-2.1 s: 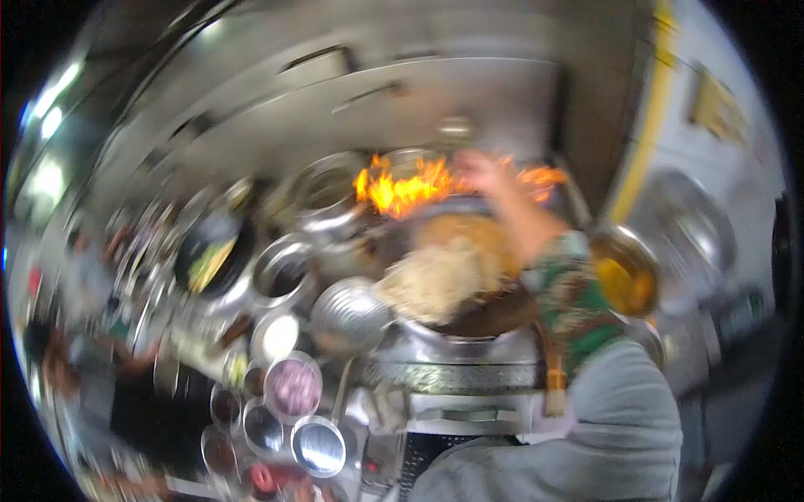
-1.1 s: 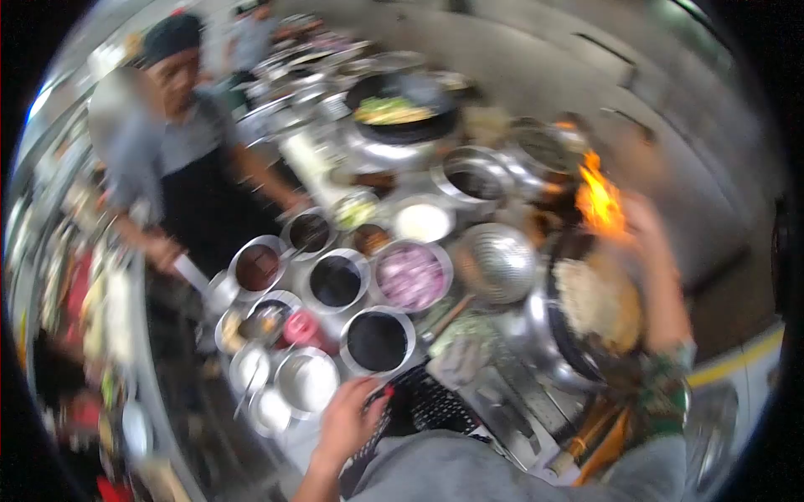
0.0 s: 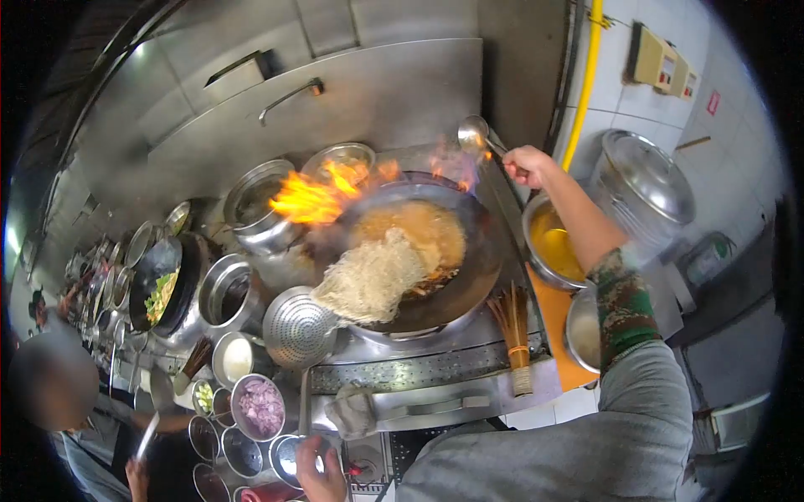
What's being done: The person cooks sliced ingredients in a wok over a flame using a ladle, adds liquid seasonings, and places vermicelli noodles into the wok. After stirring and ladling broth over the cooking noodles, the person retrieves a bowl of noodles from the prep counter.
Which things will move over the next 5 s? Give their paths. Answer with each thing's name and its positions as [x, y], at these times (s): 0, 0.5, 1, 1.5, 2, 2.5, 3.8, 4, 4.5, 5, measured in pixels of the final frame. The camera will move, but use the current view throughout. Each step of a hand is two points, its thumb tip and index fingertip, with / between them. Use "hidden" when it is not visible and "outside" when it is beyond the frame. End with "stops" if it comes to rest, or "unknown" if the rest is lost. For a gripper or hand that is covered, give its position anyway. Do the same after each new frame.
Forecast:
long steel ladle: [492, 147] [560, 170] [480, 255] [471, 259] [472, 263] [499, 262] [472, 223] [461, 251] [477, 260] [462, 261]
bundle of vermicelli noodles: [371, 277] [368, 278] [387, 262] [411, 268] [416, 260] [406, 266] [414, 257] [412, 252] [412, 258] [403, 258]
left hand: [329, 453]/[317, 439] [325, 305]/[312, 295] [355, 288]/[355, 258] [389, 294]/[389, 294] [395, 279]/[395, 279] [379, 288]/[396, 271] [386, 285]/[386, 282] [395, 283]/[395, 283] [389, 285]/[391, 279] [369, 274]/[369, 275]
right hand: [503, 160]/[508, 160] [599, 271]/[597, 243] [533, 321]/[526, 282] [529, 314]/[516, 278] [525, 312]/[511, 280] [560, 321]/[543, 288] [531, 277]/[511, 244] [508, 298]/[491, 266] [551, 316]/[526, 279] [539, 317]/[507, 285]

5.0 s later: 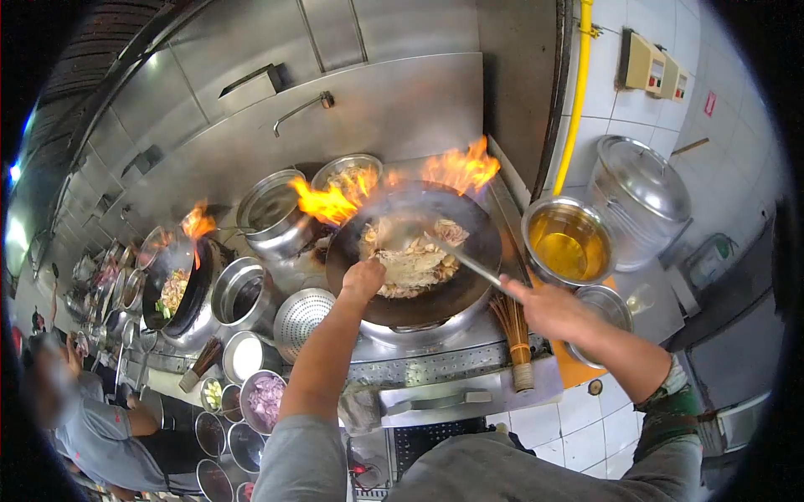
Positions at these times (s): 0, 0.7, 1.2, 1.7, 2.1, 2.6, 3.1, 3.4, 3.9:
long steel ladle: [462, 259] [468, 268] [455, 268] [433, 291] [449, 280] [448, 273] [464, 204] [442, 237] [482, 259]
left hand: [377, 275]/[377, 276] [380, 280]/[381, 283] [382, 294]/[381, 287] [430, 325]/[420, 327] [436, 328]/[425, 321] [457, 422]/[452, 418] [452, 408]/[457, 400] [442, 407]/[451, 398] [437, 333]/[421, 322]
right hand: [535, 309]/[505, 280] [540, 320]/[514, 286] [541, 328]/[510, 295] [522, 329]/[488, 306] [541, 323]/[507, 301] [530, 308]/[501, 283] [518, 247]/[500, 215] [495, 264]/[475, 236] [522, 300]/[512, 267]

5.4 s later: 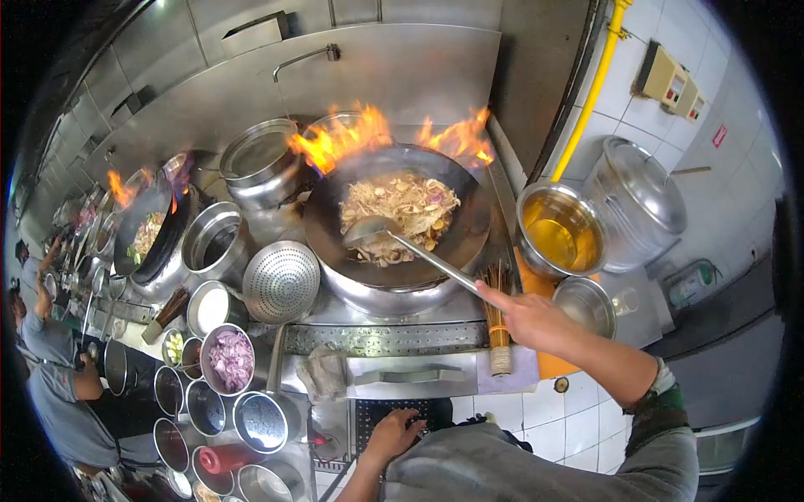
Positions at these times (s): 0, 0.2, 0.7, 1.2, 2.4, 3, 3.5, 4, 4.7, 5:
long steel ladle: [433, 260] [453, 255] [464, 283] [510, 256] [448, 204] [479, 222] [549, 202] [566, 218] stops
left hand: [423, 423]/[415, 413] [423, 415]/[417, 411] [413, 381]/[422, 376] [411, 383]/[420, 378] [446, 374]/[436, 362] [438, 289]/[422, 290] [444, 320]/[425, 302] [442, 408]/[443, 409] [406, 376]/[417, 367] [405, 378]/[417, 367]
right hand: [517, 315]/[491, 279] [532, 323]/[507, 284] [545, 341]/[523, 303] [585, 315]/[563, 282] [510, 253]/[484, 223] [542, 264]/[515, 235] [592, 268]/[580, 235] [603, 272]/[598, 246] [599, 280]/[601, 259] [603, 274]/[606, 256]

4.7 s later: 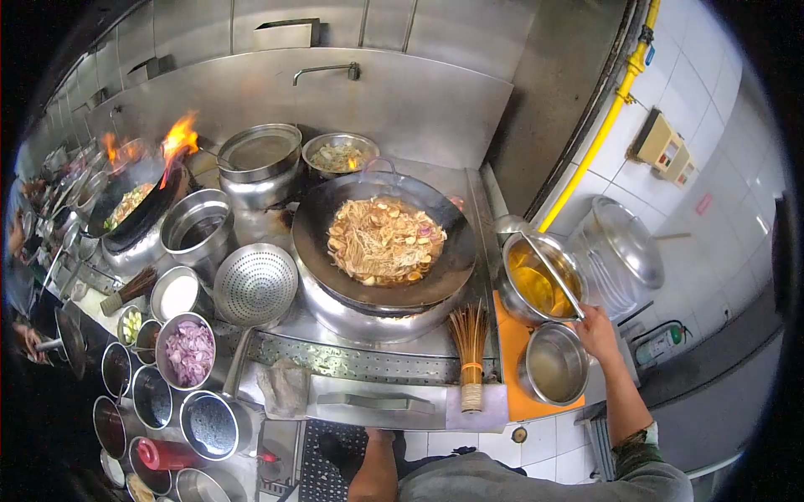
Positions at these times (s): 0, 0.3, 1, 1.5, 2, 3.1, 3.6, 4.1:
long steel ladle: [545, 264] [547, 265] [544, 251] [439, 215] [527, 258] [574, 403] [445, 303] [423, 271]
left hand: [368, 406]/[379, 398] [366, 407]/[380, 399] [367, 408]/[379, 400] [394, 442]/[387, 433] [412, 317]/[402, 313] [411, 321]/[403, 299] [392, 453]/[382, 420] outside
right hand: [578, 325]/[581, 306] [581, 320]/[585, 304] [573, 310]/[574, 294] [480, 267]/[474, 234] [540, 376]/[555, 331] [585, 485]/[586, 456] [503, 368]/[496, 329] [510, 338]/[487, 303]

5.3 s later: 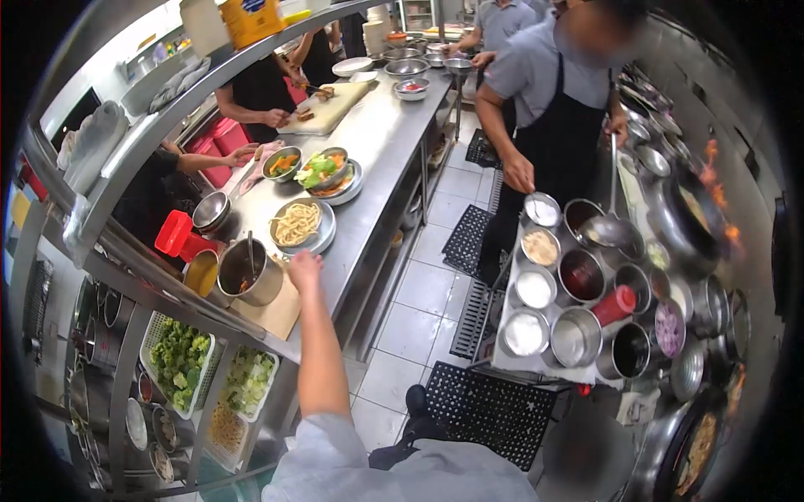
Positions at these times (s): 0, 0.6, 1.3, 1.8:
steel noodle bowl: [297, 225] [288, 208] [717, 417] hidden
portion of thick yellow noodles: [297, 223] [288, 207] [704, 405] [703, 457]
left hand: [296, 245]/[302, 248] [276, 233]/[279, 234] [716, 404]/[711, 402] [653, 411]/[652, 397]
right hand: [688, 498]/[698, 490] [618, 392]/[626, 361] [706, 454]/[705, 449] [706, 475]/[708, 473]

